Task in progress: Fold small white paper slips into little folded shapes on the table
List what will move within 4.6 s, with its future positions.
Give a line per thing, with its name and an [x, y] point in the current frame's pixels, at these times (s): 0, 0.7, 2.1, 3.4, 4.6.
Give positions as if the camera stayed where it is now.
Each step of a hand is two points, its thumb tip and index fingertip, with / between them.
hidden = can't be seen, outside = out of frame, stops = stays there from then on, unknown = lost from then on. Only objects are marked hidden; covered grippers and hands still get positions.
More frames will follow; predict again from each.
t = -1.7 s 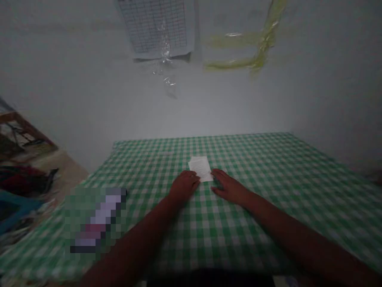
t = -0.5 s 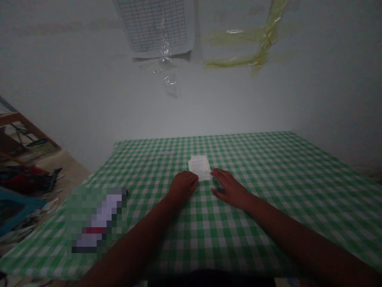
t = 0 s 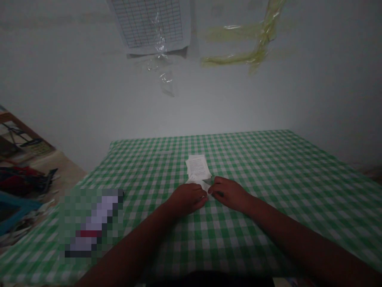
small white printed paper slip: [200, 187] [210, 193] [208, 197] stops
left hand: [206, 200]/[205, 199] [203, 206]/[207, 202] [204, 208]/[207, 192] [197, 205]/[201, 191] [197, 203]/[201, 191]
right hand: [214, 194]/[209, 195] [225, 189]/[219, 188] [219, 200]/[210, 196] [215, 206]/[206, 203] [214, 206]/[204, 203]

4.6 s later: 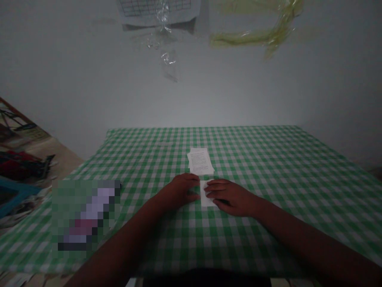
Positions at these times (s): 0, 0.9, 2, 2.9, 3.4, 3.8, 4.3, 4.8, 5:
left hand: [198, 198]/[202, 186] [201, 202]/[203, 184] [201, 205]/[204, 185] [201, 205]/[203, 185] [200, 205]/[204, 185] [199, 204]/[203, 184] [201, 204]/[203, 185] [200, 204]/[205, 186] [201, 204]/[207, 192]
right hand: [215, 202]/[205, 198] [215, 202]/[204, 199] [215, 203]/[205, 199] [218, 192]/[211, 190] [213, 198]/[209, 190] stops

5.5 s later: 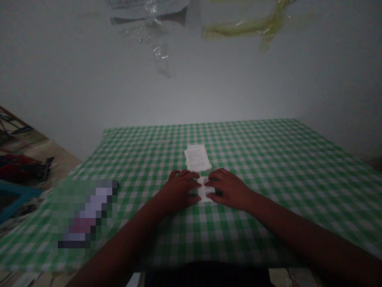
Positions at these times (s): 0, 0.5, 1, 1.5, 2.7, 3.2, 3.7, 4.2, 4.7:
right hand: [209, 196]/[204, 187] [212, 193]/[208, 186] [215, 185]/[211, 182] [212, 181]/[212, 181] [215, 186]/[211, 179] [216, 194]/[210, 179] [219, 206]/[210, 180] [214, 182]/[212, 180] [216, 194]/[211, 179]

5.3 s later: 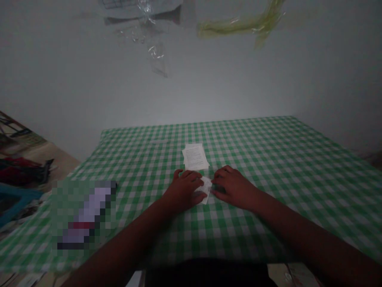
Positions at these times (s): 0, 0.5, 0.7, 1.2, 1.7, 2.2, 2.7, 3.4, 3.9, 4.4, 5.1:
left hand: [204, 197]/[204, 188] [207, 204]/[204, 187] [206, 206]/[205, 186] [206, 204]/[206, 183] [204, 201]/[207, 182] [204, 204]/[206, 182] [204, 204]/[206, 182] [207, 203]/[207, 181] [209, 204]/[207, 181] [208, 202]/[207, 181] [206, 201]/[207, 181]
right hand: [212, 192]/[212, 186] [211, 189]/[212, 179] [214, 182]/[217, 175] [211, 193]/[213, 184] [215, 179]/[220, 174] [213, 183]/[218, 178] [213, 187]/[217, 182] [217, 178]/[221, 174] [212, 194]/[216, 186] [214, 193]/[217, 186] [213, 202]/[216, 194]

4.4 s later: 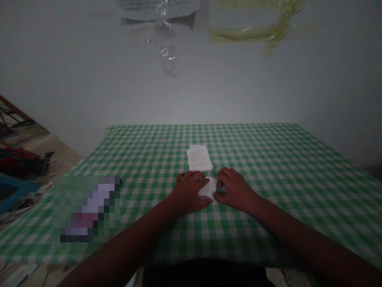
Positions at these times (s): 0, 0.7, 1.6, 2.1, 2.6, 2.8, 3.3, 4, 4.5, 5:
right hand: [217, 194]/[221, 188] [216, 203]/[219, 195] [215, 194]/[220, 189] [218, 181]/[224, 178] [218, 180]/[224, 178] [216, 190]/[221, 185] [217, 182]/[224, 179] [216, 193]/[222, 189] [221, 175]/[221, 172] [217, 181]/[218, 178]

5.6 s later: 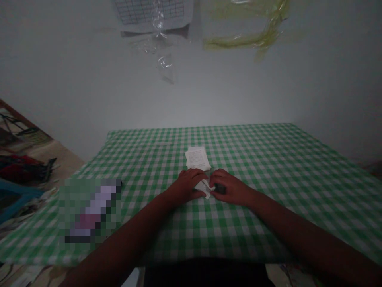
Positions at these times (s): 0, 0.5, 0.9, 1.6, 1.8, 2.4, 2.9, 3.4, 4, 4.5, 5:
left hand: [205, 196]/[208, 180] [203, 195]/[208, 190] [200, 197]/[207, 189] [199, 197]/[205, 192] [199, 198]/[206, 192] [203, 194]/[207, 188] [204, 196]/[208, 188] [203, 196]/[208, 192] [204, 195]/[207, 190] [203, 197]/[206, 192] [205, 197]/[207, 194]
right hand: [212, 194]/[211, 190] [213, 195]/[207, 197] [213, 197]/[206, 200] [209, 197]/[204, 199] [209, 197]/[204, 199] [212, 192]/[207, 192] [212, 193]/[207, 193] [212, 193]/[208, 194] [212, 199]/[206, 193] [215, 199]/[207, 199] [215, 195]/[210, 196]

